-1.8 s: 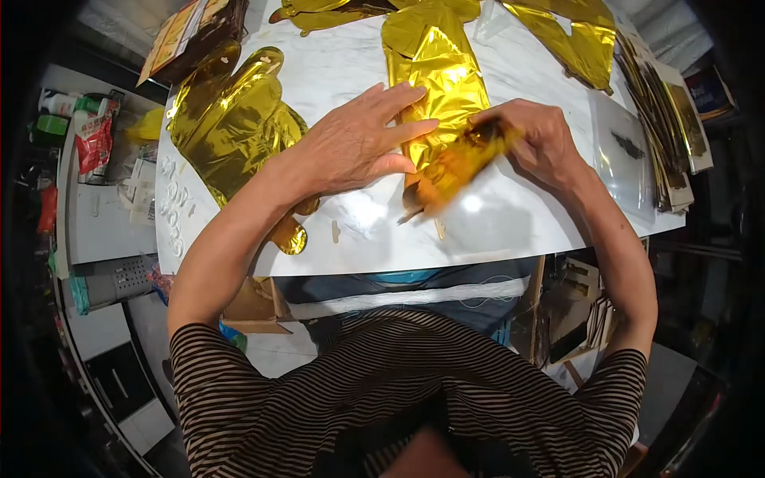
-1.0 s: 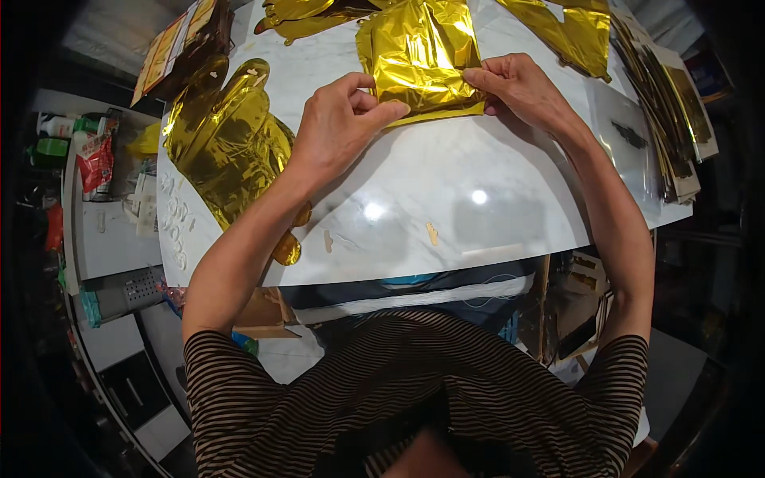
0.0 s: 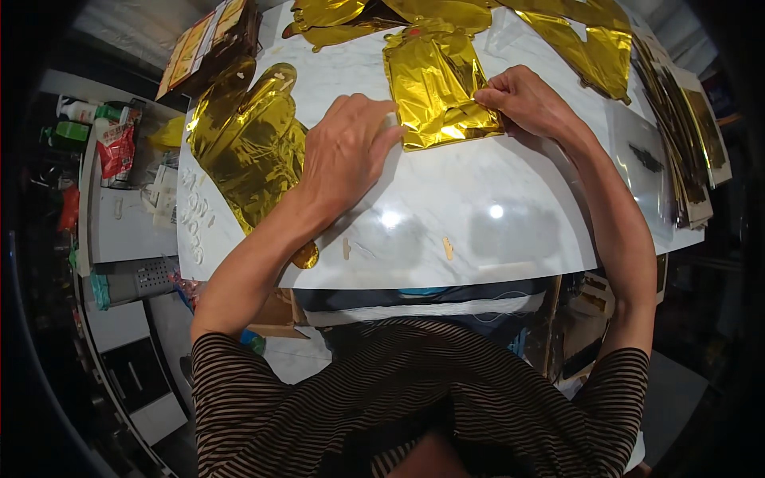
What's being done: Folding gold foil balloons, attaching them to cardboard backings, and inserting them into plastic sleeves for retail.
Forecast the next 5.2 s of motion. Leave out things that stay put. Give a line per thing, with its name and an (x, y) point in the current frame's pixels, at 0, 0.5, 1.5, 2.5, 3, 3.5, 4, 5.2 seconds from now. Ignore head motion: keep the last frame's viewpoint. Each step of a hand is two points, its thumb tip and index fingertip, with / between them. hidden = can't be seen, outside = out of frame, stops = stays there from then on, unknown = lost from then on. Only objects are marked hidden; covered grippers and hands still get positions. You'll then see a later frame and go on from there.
left hand: (396, 134)/(389, 106) (405, 147)/(410, 125) (376, 114)/(384, 81) (372, 97)/(380, 66) (393, 81)/(370, 49) (444, 120)/(452, 61) (443, 127)/(447, 73) (450, 127)/(460, 82)
right hand: (476, 93)/(502, 114) (476, 94)/(497, 116) (479, 94)/(501, 115) (476, 93)/(500, 115) (477, 96)/(496, 117) (472, 94)/(495, 116) (488, 124)/(492, 115) (458, 166)/(467, 96)

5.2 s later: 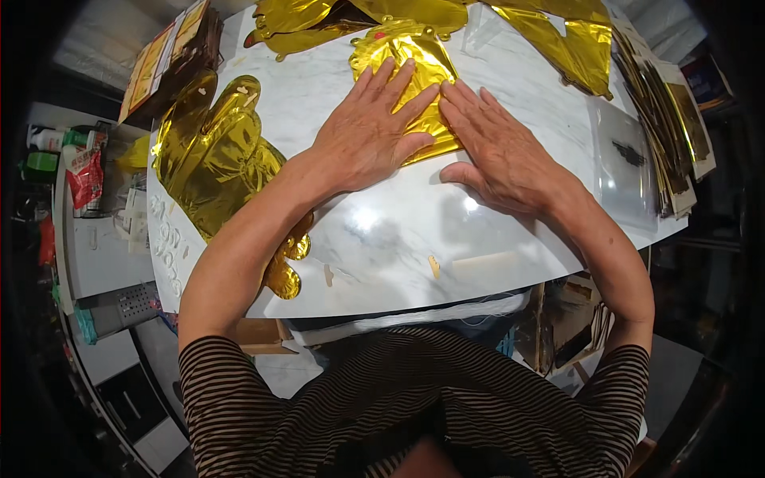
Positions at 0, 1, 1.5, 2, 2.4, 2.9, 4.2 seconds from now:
gold foil balloon: (414, 86) (421, 93) (416, 89) (417, 65) (418, 230) (415, 245) (417, 211)
left hand: (426, 134)/(434, 85) (428, 135)/(432, 85) (365, 70)/(339, 31) (368, 51)/(358, 61) (341, 233)/(362, 229) (369, 277)/(374, 273) (427, 338)/(442, 285)
right hand: (438, 176)/(443, 101) (430, 56)/(466, 66) (442, 47)/(451, 54) (465, 31)/(466, 45) (493, 211)/(483, 214) (480, 259)/(477, 253) (477, 233)/(494, 240)

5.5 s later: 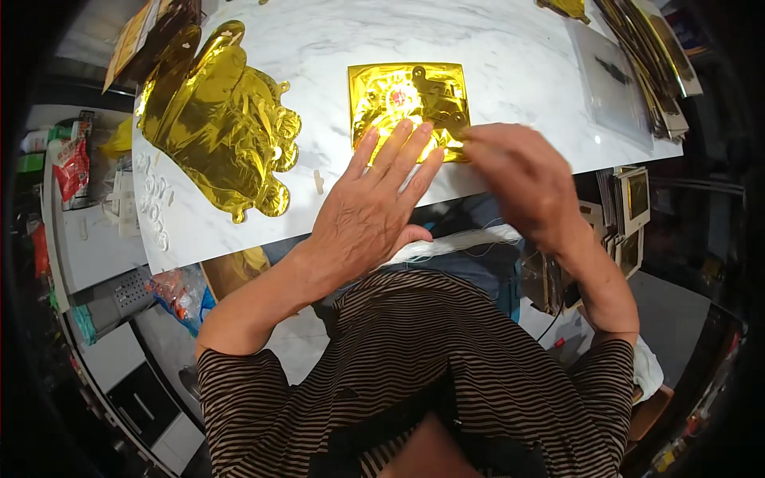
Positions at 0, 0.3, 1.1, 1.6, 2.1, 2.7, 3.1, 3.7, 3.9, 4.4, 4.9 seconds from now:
gold foil balloon: (409, 110) (408, 111) (418, 103) (443, 199) (441, 154) (438, 81) (437, 84) (421, 84) (416, 85) (410, 90) (424, 102)
left hand: (426, 241)/(438, 153) (427, 235)/(436, 147) (412, 137)/(427, 117) (437, 191)/(427, 178) (410, 145)/(412, 136) (409, 82)/(409, 66) (411, 89)/(410, 71) (378, 136)/(380, 101) (374, 141)/(387, 98) (376, 99)/(368, 76) (389, 106)/(379, 74)
right hand: (485, 169)/(479, 148) (468, 179)/(455, 155) (475, 135)/(475, 127) (464, 121)/(463, 121) (454, 100)/(473, 109) (502, 81)/(462, 86) (442, 83)/(436, 70) (421, 77)/(424, 62) (419, 78)/(421, 64) (445, 83)/(430, 95) (461, 89)/(442, 93)

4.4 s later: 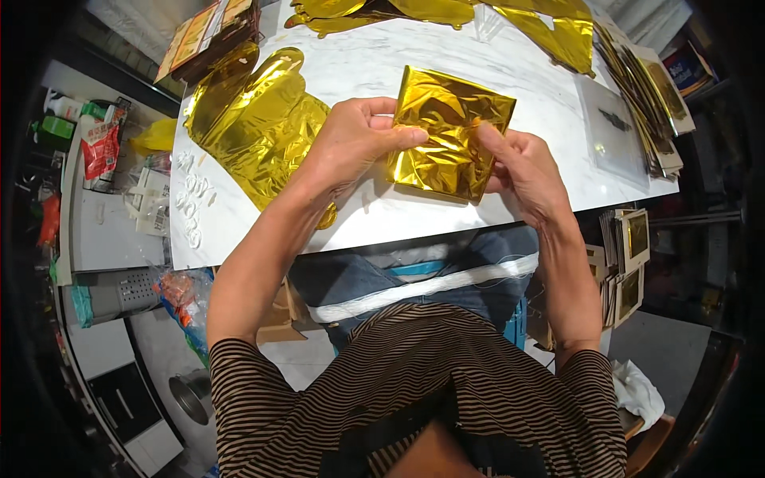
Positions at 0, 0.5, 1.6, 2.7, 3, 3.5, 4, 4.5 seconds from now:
gold foil balloon: (449, 134) (460, 145) (464, 145) (477, 128) (468, 129) (472, 134) (528, 129) (617, 164)
printed cardboard backing card: (203, 33) (203, 33) (203, 33) (203, 33) (203, 33) (188, 35) outside (452, 154)
left hand: (424, 137)/(414, 118) (435, 145)/(423, 118) (423, 180)/(423, 156) (266, 58)/(259, 57) (180, 48)/(166, 69) (168, 50)/(164, 56) (183, 24)/(185, 15) (375, 172)/(394, 154)

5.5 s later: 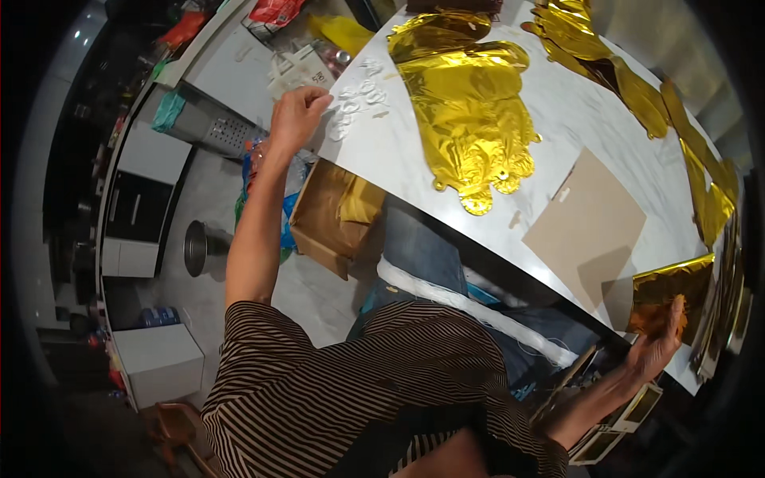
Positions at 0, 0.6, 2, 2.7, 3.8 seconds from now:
gold foil balloon: (669, 296) (672, 298) (651, 257) (664, 283) (616, 232)
small white ribbon coil: (338, 129) (351, 139) (558, 161) (591, 222) hidden
left hand: (326, 97)/(322, 96) (346, 139)/(343, 135) (552, 173)/(553, 157) (592, 219)/(592, 211) (577, 169)/(562, 165)
right hand: (676, 311)/(676, 296) (677, 312)/(675, 296) (660, 261)/(665, 246) (674, 291)/(680, 277) (625, 226)/(622, 225)

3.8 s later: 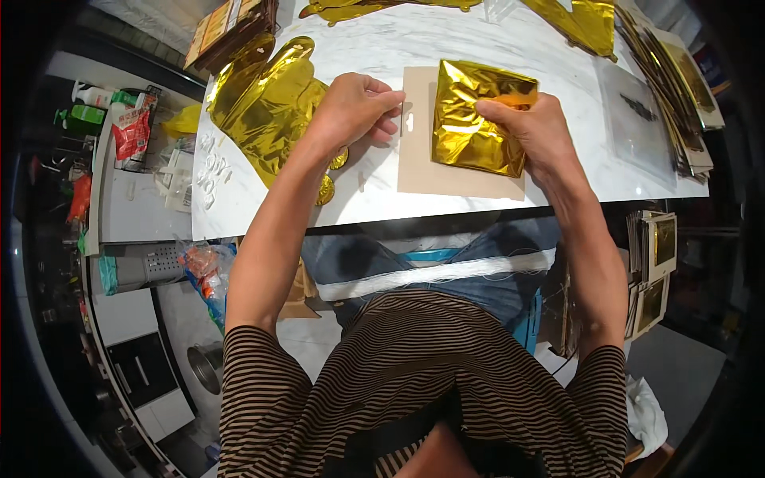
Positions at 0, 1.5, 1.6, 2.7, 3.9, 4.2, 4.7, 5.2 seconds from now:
gold foil balloon: (483, 117) (480, 131) (479, 132) (519, 194) (641, 266) (636, 261) (620, 226) (611, 180)
printed cardboard backing card: (461, 134) (468, 134) (467, 136) (514, 193) (637, 261) (631, 255) (614, 222) (608, 180)
clear plastic sleeve: hidden hidden hidden hidden (637, 119) (638, 119) (550, 123) (499, 133)
left hand: (401, 95)/(392, 101) (449, 127)/(426, 61) (447, 130)/(432, 76) (484, 211)/(501, 153) (631, 148)/(630, 137) (635, 138)/(634, 134) (520, 134)/(522, 129) (511, 133)/(498, 128)
right hand: (483, 105)/(488, 105) (514, 108)/(514, 130) (513, 109)/(513, 131) (529, 198)/(526, 184) (643, 274)/(648, 267) (636, 270)/(642, 262) (623, 238)/(631, 227) (614, 196)/(618, 192)

